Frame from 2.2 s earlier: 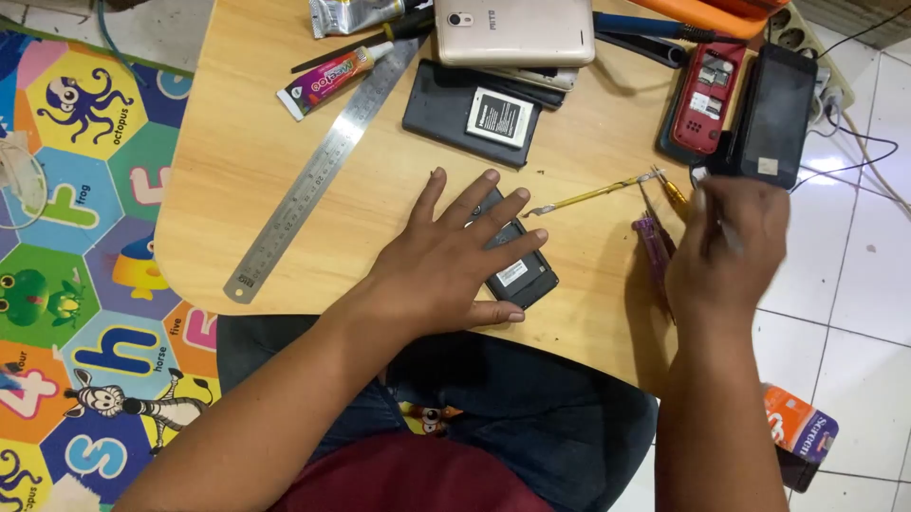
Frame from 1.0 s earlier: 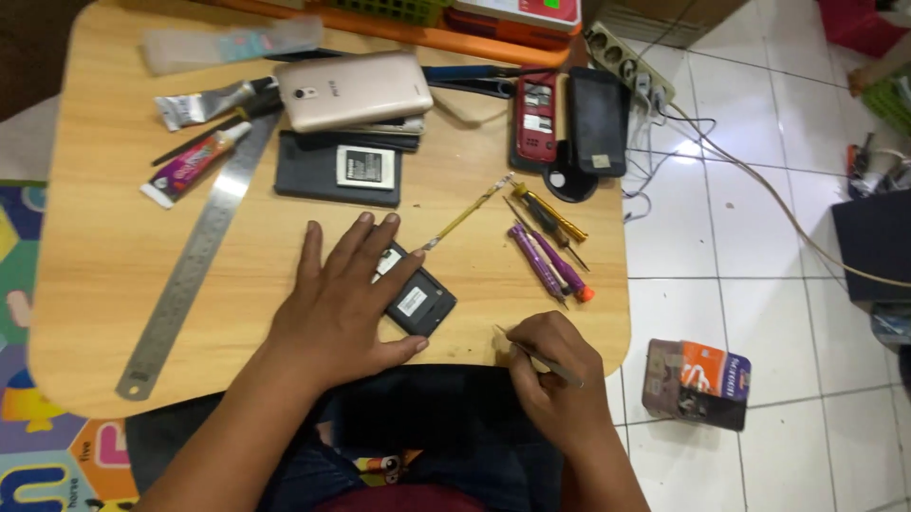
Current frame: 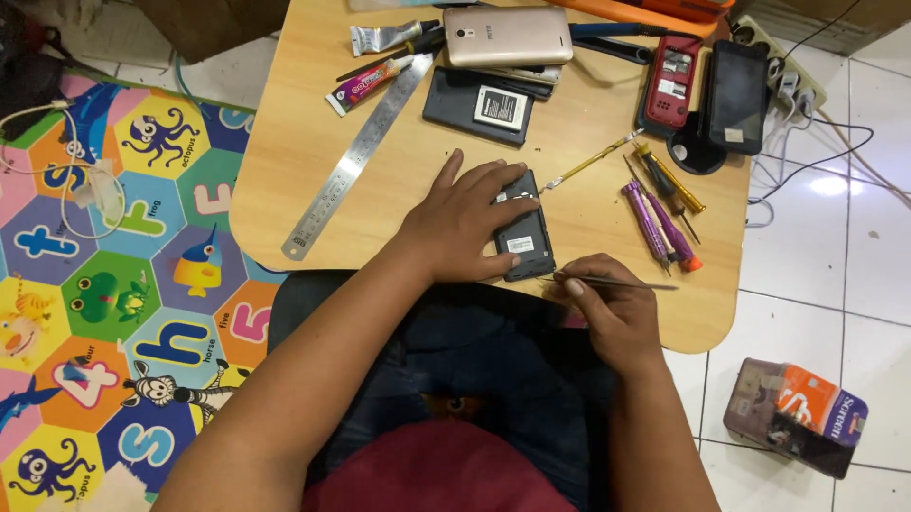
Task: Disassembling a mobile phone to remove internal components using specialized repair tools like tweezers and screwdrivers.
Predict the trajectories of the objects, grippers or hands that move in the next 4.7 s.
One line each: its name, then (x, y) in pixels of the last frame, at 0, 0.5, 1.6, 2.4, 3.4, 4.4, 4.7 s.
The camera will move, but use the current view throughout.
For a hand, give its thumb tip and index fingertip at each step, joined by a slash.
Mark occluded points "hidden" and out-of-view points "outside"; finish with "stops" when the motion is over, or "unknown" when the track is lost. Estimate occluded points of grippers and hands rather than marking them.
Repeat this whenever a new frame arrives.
metal tweezers: (609, 282) (624, 282) (624, 274) (607, 326) hidden (619, 286) (623, 286)
left hand: (513, 262)/(533, 206) (517, 236)/(526, 185) (507, 254)/(539, 187) stops
right hand: (569, 280)/(569, 271) (574, 278)/(575, 269) (588, 266)/(589, 262) (582, 290)/(572, 271) (574, 262)/(570, 263) (570, 271)/(571, 270) (574, 273)/(576, 269)

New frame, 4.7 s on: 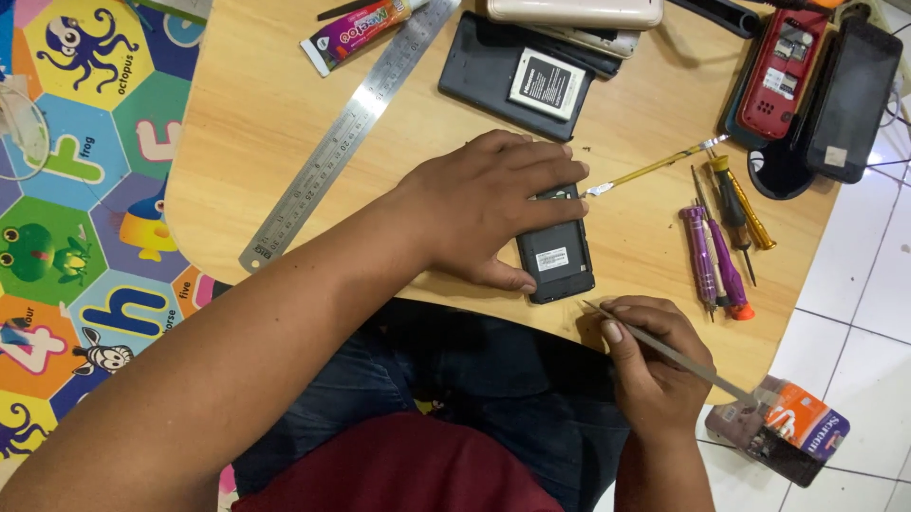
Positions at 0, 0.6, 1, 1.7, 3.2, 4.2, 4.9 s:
black phone with back cover removed: (551, 238) (551, 238) (564, 261) (607, 327) (637, 347) (605, 306) (586, 302)
metal tweezers: (669, 353) (631, 331) (611, 331) (643, 340) (648, 372) (630, 326) (614, 327)
left hand: (525, 291)/(582, 209) (511, 217)/(586, 155) (522, 206)/(542, 141) (616, 404)/(621, 252) (624, 411)/(653, 270) (534, 304)/(513, 302) (511, 279)/(501, 285)
right hand: (610, 321)/(613, 317) (578, 304)/(617, 278) (556, 311)/(601, 269) (594, 367)/(624, 276) (602, 385)/(622, 277) (556, 319)/(630, 276) (543, 314)/(617, 275)

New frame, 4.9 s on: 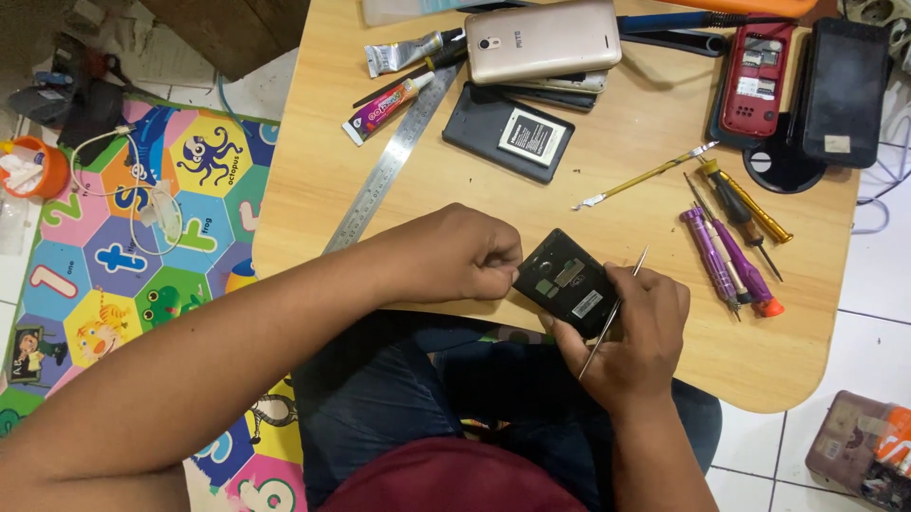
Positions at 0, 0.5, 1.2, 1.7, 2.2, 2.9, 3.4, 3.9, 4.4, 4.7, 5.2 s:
black phone with back cover removed: (572, 289) (565, 285) (563, 288) (562, 294) (575, 287) (611, 304) (609, 303) (604, 306) (595, 298) (589, 305) (584, 301)
metal tweezers: (612, 316) (608, 312) (606, 313) (605, 316) (612, 311) (625, 337) (621, 323) (619, 330) (628, 324) (632, 330) (619, 343)
left hand: (505, 274)/(501, 283) (500, 271)/(496, 276) (495, 278)/(493, 278) (505, 283)/(494, 279) (532, 299)/(543, 283) (598, 358)/(616, 249) (593, 355)/(628, 253) (588, 359)/(626, 256) (573, 327)/(618, 265) (552, 303)/(593, 279) (558, 255)/(572, 241)
right hand: (548, 311)/(605, 267) (543, 311)/(599, 268) (541, 317)/(595, 267) (545, 328)/(583, 273) (548, 323)/(597, 269) (576, 321)/(603, 264) (569, 324)/(605, 260) (565, 328)/(608, 258) (582, 314)/(640, 274) (572, 308)/(646, 297) (546, 322)/(631, 307)

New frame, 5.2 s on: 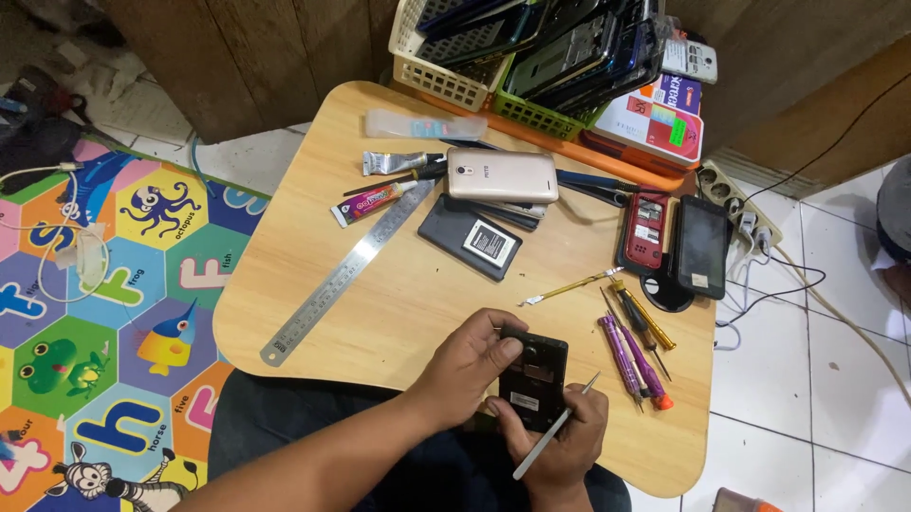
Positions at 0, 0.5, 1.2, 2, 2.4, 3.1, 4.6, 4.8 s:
black phone with back cover removed: (531, 385) (541, 370) (488, 361) (485, 358) (480, 359) (486, 372) (500, 385) (499, 384)
metal tweezers: (557, 425) (540, 445) (584, 463) (534, 449) (589, 435) (542, 477) (543, 490) (544, 489)
left hand: (515, 342)/(524, 332) (576, 393)/(541, 295) (503, 407)/(536, 334) (494, 402)/(515, 341) (494, 398)/(508, 342) (505, 414)/(513, 360) (513, 425)/(531, 373) (513, 423)/(530, 373)
right hand: (495, 404)/(567, 394) (500, 422)/(538, 402) (601, 487)/(587, 419) (530, 446)/(537, 419) (577, 430)/(578, 426) (542, 474)/(546, 470) (550, 473)/(541, 446) (552, 471)/(543, 445)

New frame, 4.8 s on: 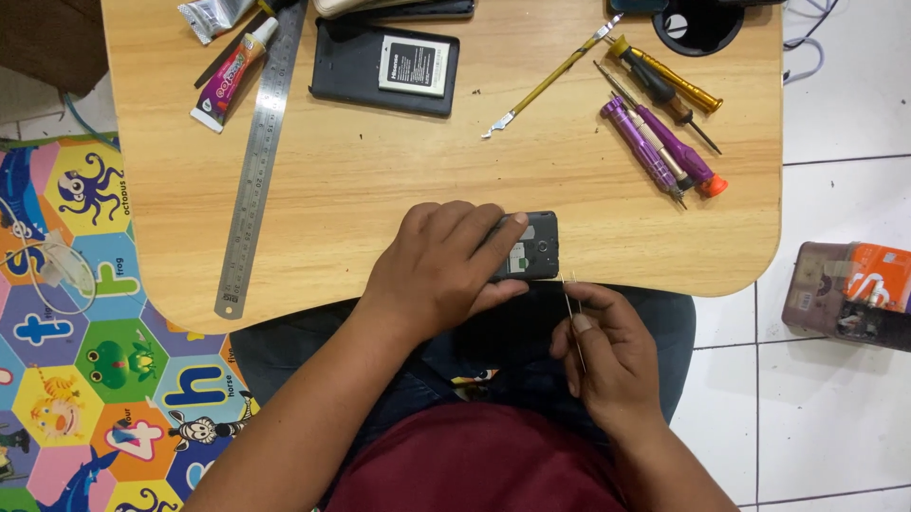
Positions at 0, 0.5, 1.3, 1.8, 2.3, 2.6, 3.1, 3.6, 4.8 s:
black phone with back cover removed: (488, 247) (486, 247) (466, 252) (476, 252) (487, 242) (494, 245) (494, 208) (487, 209) (478, 213)
metal tweezers: (576, 336) (576, 323) (555, 324) (538, 307) (586, 334) (596, 326) (723, 286) (643, 249) (545, 228)
left hand: (521, 282)/(519, 222) (526, 275)/(518, 226) (518, 285)/(511, 226) (519, 285)/(515, 221) (511, 277)/(515, 222) (535, 293)/(522, 225) (507, 265)/(529, 207) (502, 261)/(523, 205) (497, 260)/(520, 206)
right hand: (582, 316)/(566, 291) (574, 313)/(564, 289) (557, 295)/(561, 270) (545, 287)/(567, 263) (582, 334)/(578, 304) (597, 335)/(586, 293) (701, 283)/(677, 266) (620, 249)/(617, 246) (525, 239)/(541, 244)

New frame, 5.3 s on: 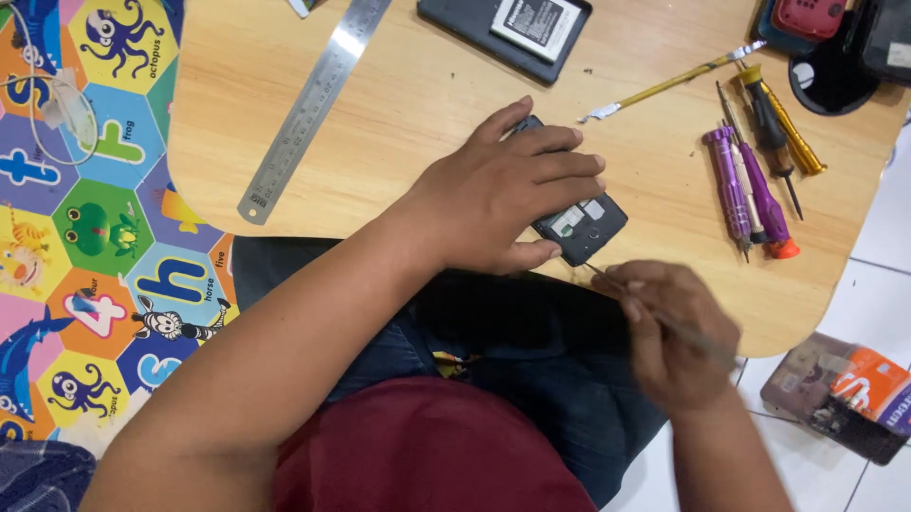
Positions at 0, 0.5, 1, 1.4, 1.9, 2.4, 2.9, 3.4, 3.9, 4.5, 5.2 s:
black phone with back cover removed: (564, 192) (574, 195) (581, 195) (571, 196) (575, 194) (587, 192) (587, 192) (587, 192) (573, 185) (573, 183) (569, 196)
metal tweezers: (662, 316) (685, 319) (689, 315) (658, 240) (742, 284) (714, 374) (690, 401) (730, 303) (721, 279) (715, 281) (670, 186)
left hand: (550, 254)/(598, 187) (557, 253)/(603, 190) (556, 256)/(605, 187) (556, 254)/(603, 187) (552, 251)/(602, 186) (606, 328)/(639, 287) (621, 341)/(617, 335) (577, 282)/(586, 152) (566, 271)/(590, 160) (569, 268)/(593, 158) (573, 270)/(588, 166)
right hand: (634, 296)/(633, 288) (663, 299)/(666, 291) (661, 292)/(656, 289) (628, 250)/(651, 251) (701, 274)/(697, 268) (672, 357)/(674, 342) (636, 378)/(641, 368) (688, 282)/(687, 277) (677, 263)/(672, 257) (670, 263)/(663, 256) (649, 221)/(697, 258)

